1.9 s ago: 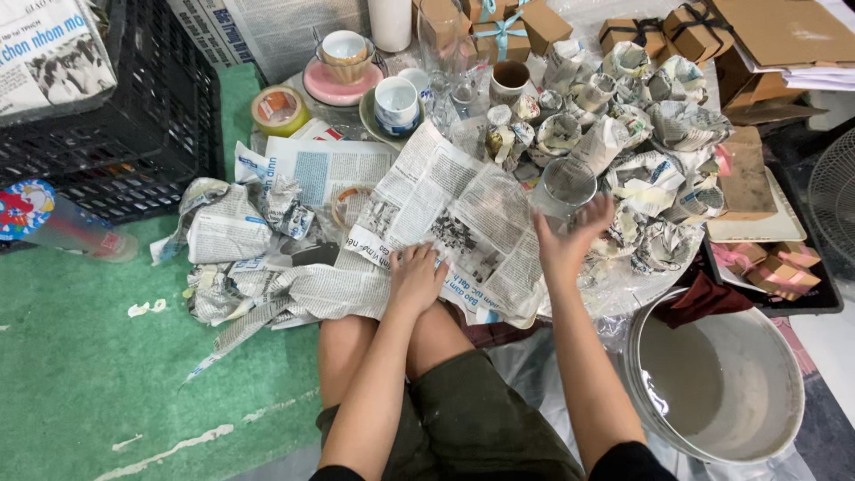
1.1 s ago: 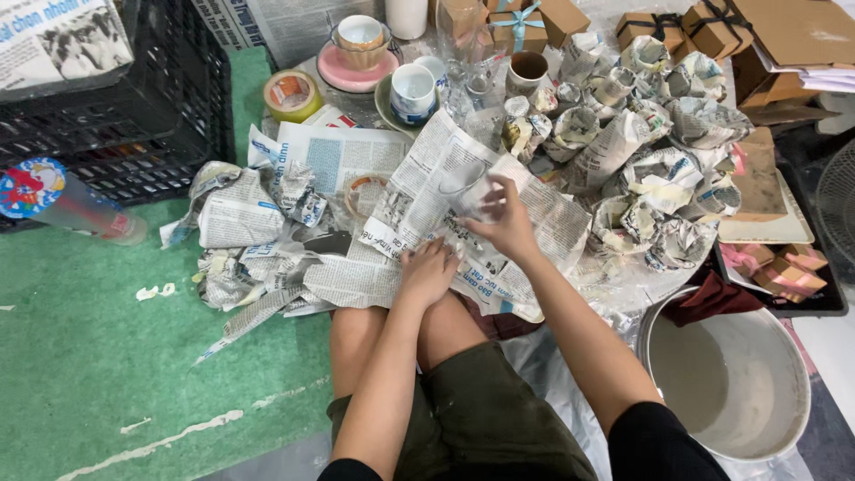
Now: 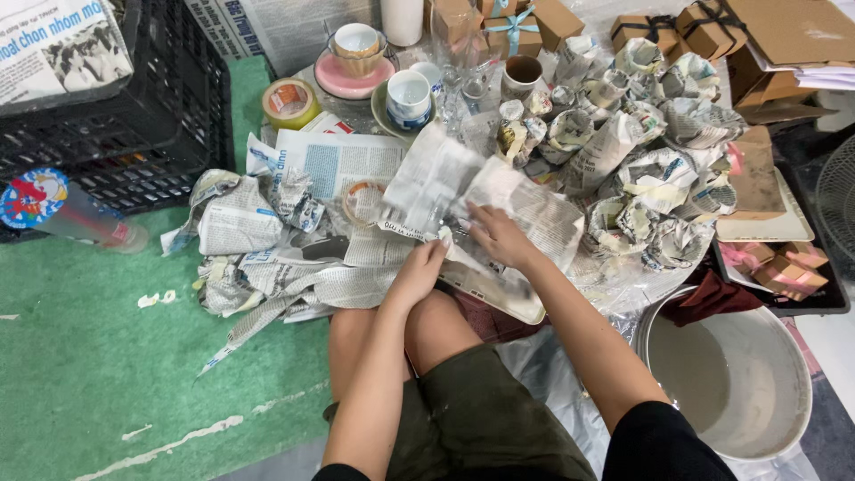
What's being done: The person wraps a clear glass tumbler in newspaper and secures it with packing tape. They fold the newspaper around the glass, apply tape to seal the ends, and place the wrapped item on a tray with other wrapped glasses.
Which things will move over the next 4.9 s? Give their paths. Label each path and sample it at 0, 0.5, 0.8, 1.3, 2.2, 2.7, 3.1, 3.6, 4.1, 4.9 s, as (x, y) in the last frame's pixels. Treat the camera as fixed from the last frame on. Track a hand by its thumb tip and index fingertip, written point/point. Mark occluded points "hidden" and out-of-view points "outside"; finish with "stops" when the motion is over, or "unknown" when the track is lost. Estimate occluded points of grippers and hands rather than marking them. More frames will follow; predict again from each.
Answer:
clear glass tumbler: (454, 218) (472, 229) (477, 228) hidden hidden hidden hidden hidden hidden hidden
newspaper sheet with red and green headline: (484, 211) (468, 215) (452, 215) (454, 231) (452, 234) (455, 226) (458, 222) (457, 221) (463, 224) (455, 223)
left hand: (445, 245)/(448, 246) (440, 230)/(447, 215) (483, 242)/(466, 215) (470, 223)/(463, 216) (478, 216)/(469, 222) (483, 207)/(474, 216) (482, 200)/(471, 216) (484, 214)/(479, 215) (491, 208)/(483, 212) (496, 212)/(485, 207)
right hand: (465, 236)/(467, 200) (492, 245)/(480, 216) (493, 231)/(488, 209) (486, 272)/(484, 226) (483, 263)/(483, 227) (482, 255)/(485, 222) (482, 263)/(494, 215) (480, 257)/(490, 219) (495, 253)/(508, 213) (500, 208)/(499, 201)

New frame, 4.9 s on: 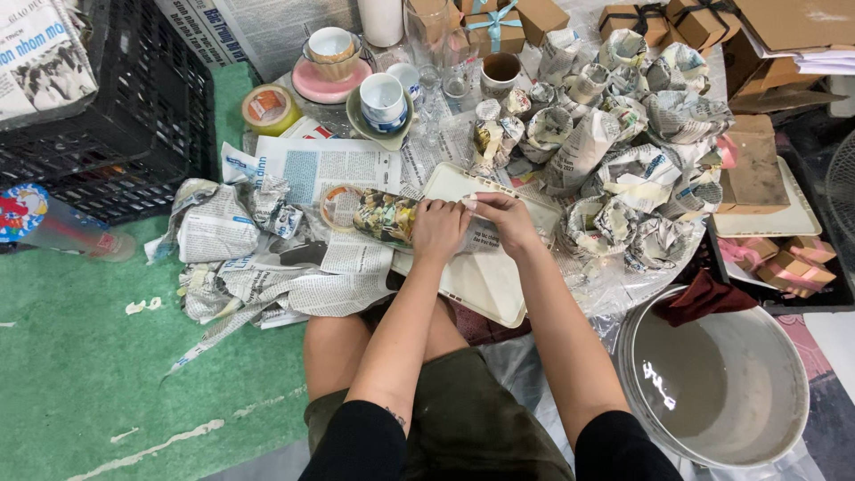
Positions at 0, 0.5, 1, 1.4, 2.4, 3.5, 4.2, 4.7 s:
newspaper sheet with red and green headline: (430, 223) (429, 222) (433, 221) (443, 212) (414, 314) stops
small piece of masking tape: (469, 202) (504, 190) (508, 191) (542, 213) (453, 371) (474, 334) (470, 330) (458, 334)
left hand: (469, 211)/(460, 206) (485, 231)/(464, 209) (442, 252)/(463, 211) (448, 242)/(449, 194) (410, 288)/(423, 288) (419, 304)/(428, 305) stops
right hand: (475, 206)/(474, 200) (506, 193)/(507, 192) (509, 193)/(509, 194) (542, 219)/(537, 221) (436, 374)/(416, 340) (481, 314)/(459, 328) (471, 332)/(461, 316) (470, 325)/(467, 313)

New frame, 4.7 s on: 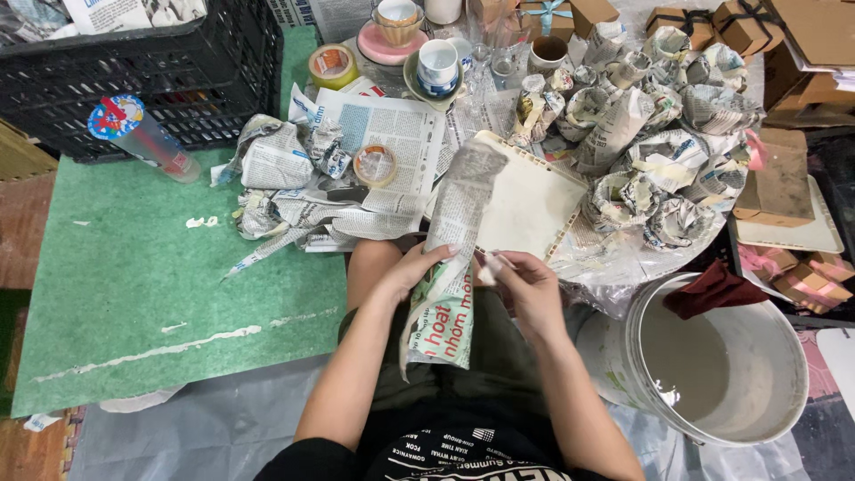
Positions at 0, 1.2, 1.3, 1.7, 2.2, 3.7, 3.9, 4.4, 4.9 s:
newspaper sheet with red and green headline: (452, 257) (441, 267) (439, 267) (437, 268) stops
small piece of masking tape: (488, 273) (453, 267) (451, 267) (446, 265) (446, 258) (442, 252) hidden hidden hidden
left hand: (453, 249)/(456, 250) (442, 272)/(445, 255) (439, 272)/(444, 256) (433, 271)/(442, 259) (423, 264)/(442, 263) (421, 265)/(439, 265) (421, 266)/(439, 262) stops
right hand: (500, 266)/(498, 256) (463, 261)/(468, 260) (460, 262)/(470, 260) (456, 262)/(456, 260) (460, 266)/(459, 263) (465, 265)/(453, 247) (482, 258)/(473, 243) (431, 318)/(424, 281) (444, 273)/(450, 245)

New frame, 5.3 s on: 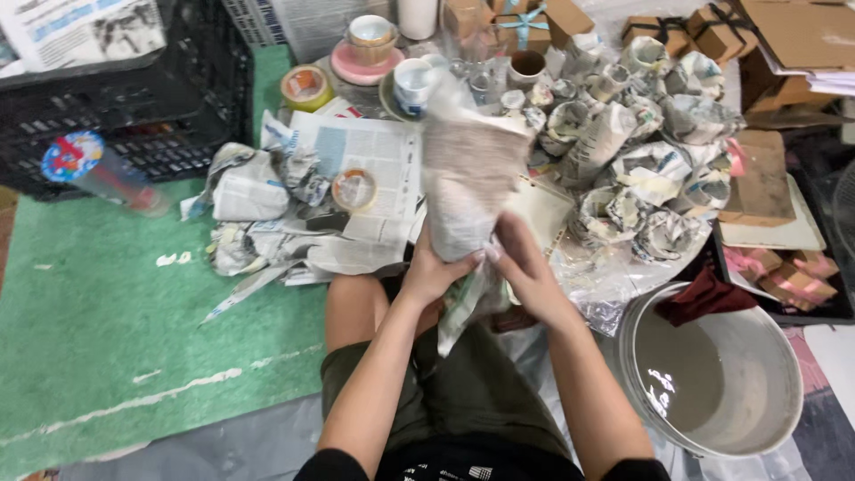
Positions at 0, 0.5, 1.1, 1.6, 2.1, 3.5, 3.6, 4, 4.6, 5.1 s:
newspaper sheet with red and green headline: (470, 194) (566, 179) (540, 194) (534, 203) (543, 198) (515, 233) (515, 217) (488, 174) (478, 179) (474, 181)
left hand: (477, 260)/(450, 208) (543, 238)/(527, 180) (538, 214)/(529, 176) (539, 196)/(533, 183) (544, 189)/(532, 184) (508, 224)/(516, 208) (502, 224)/(513, 200) (485, 211)/(486, 180) (481, 224)/(468, 213) (472, 220)/(465, 213)
right hand: (488, 259)/(495, 217) (521, 205)/(542, 171) (508, 220)/(513, 206) (550, 202)/(528, 194) (558, 199)/(588, 200) (536, 229)/(522, 210) (532, 231)/(525, 205) (500, 213)/(509, 182) (489, 228)/(491, 219) (489, 224)/(492, 224)

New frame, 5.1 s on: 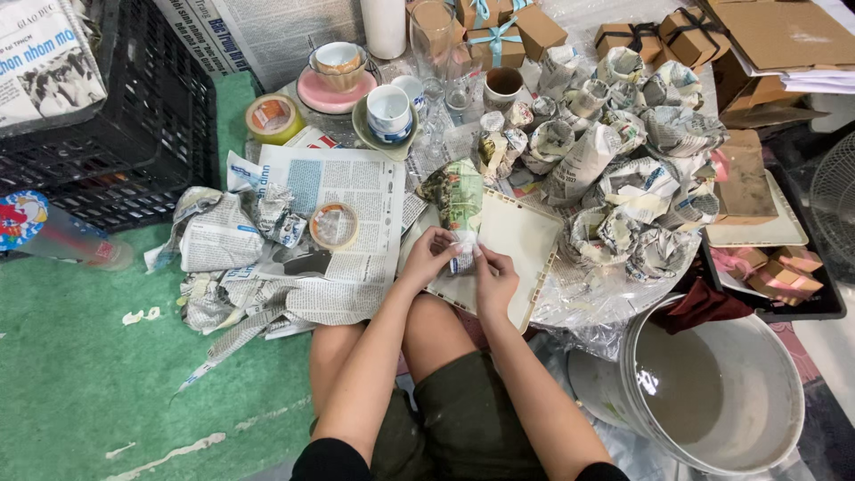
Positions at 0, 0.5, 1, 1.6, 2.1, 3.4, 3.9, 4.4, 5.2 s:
cream masking tape roll with orange core: (333, 226) (333, 226) (327, 225) (364, 187) (337, 266) (347, 293) (406, 280) (475, 284) (514, 282)
left hand: (460, 249)/(452, 242) (452, 252)/(453, 234) (455, 259)/(455, 244) (420, 233)/(420, 216) (274, 281)/(293, 261) (277, 341)/(263, 321) (389, 315)/(360, 283) (469, 310)/(464, 270) (515, 286)/(510, 266)
right hand: (478, 252)/(480, 251) (468, 271)/(470, 252) (348, 243)/(324, 223) (364, 218)/(371, 206) (342, 292)/(327, 284) (363, 318)/(346, 310) (411, 330)/(397, 287) (476, 326)/(476, 286) (508, 310)/(509, 283)

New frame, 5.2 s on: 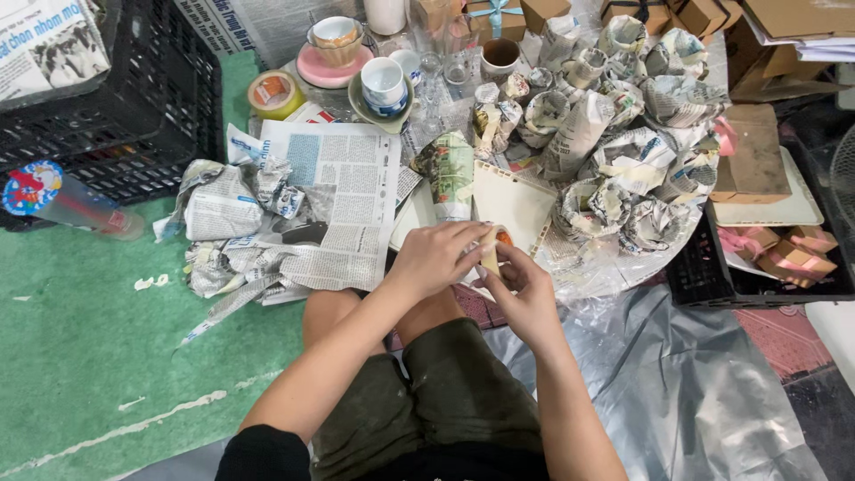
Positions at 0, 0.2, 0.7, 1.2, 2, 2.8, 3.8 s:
cream masking tape roll with orange core: (496, 250) (496, 252) (506, 258) (501, 256) (513, 262) (518, 268) (512, 270)
left hand: (488, 248)/(484, 229) (495, 247)/(487, 232) (499, 252)/(494, 239) (500, 241)/(485, 235) (507, 246)/(497, 242) (503, 258)/(503, 248) (493, 270)/(483, 246)
right hand: (482, 273)/(485, 247) (486, 272)/(490, 250) (497, 272)/(502, 248) (497, 277)/(499, 247) (507, 284)/(509, 254) (511, 284)/(513, 254) (502, 291)/(504, 261)

